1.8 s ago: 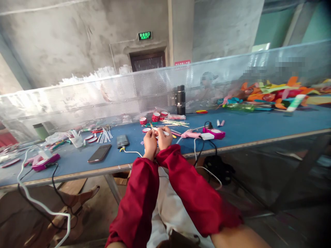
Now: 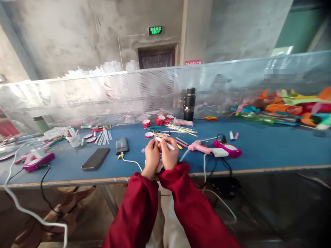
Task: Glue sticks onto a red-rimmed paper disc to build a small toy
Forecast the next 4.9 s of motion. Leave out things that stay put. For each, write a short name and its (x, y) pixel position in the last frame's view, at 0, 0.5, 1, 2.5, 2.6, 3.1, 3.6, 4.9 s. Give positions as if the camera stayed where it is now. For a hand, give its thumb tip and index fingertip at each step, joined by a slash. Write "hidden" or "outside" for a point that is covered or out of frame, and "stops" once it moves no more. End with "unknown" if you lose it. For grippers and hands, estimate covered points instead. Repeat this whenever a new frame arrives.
white marker pen: (166, 143) (168, 144) (171, 145) (167, 143) (169, 143) (173, 143) (178, 143) (169, 147)
flat wooden stick with black and yellow tip: (156, 137) (157, 138) (158, 138) (158, 138) (159, 138) (162, 136) (161, 141) (160, 138)
left hand: (159, 143)/(160, 145) (160, 142)/(162, 146) (161, 140)/(163, 145) (159, 142)/(163, 139) (159, 142)/(163, 139) (162, 141)/(164, 140) (164, 143)/(167, 143) (162, 144)/(166, 148)
right hand: (163, 139)/(163, 141) (164, 139)/(165, 141) (168, 139)/(168, 141) (161, 140)/(163, 138) (161, 140)/(164, 138) (168, 139)/(169, 138) (176, 141)/(175, 139) (168, 145)/(167, 145)

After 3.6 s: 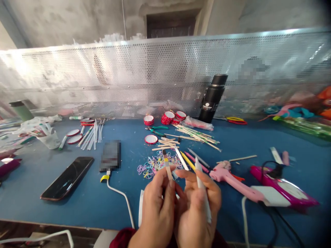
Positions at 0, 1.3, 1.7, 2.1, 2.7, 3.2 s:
white marker pen: (203, 189) (184, 196) (184, 197) stops
flat wooden stick with black and yellow tip: (168, 169) (166, 162) stops
left hand: (173, 179)/(177, 172) (169, 177)/(175, 183) (168, 178)/(173, 174) (169, 177)/(174, 179) stops
right hand: (200, 189)/(195, 174) (182, 189)/(180, 188) (183, 189)/(180, 188) (182, 189)/(179, 187) stops

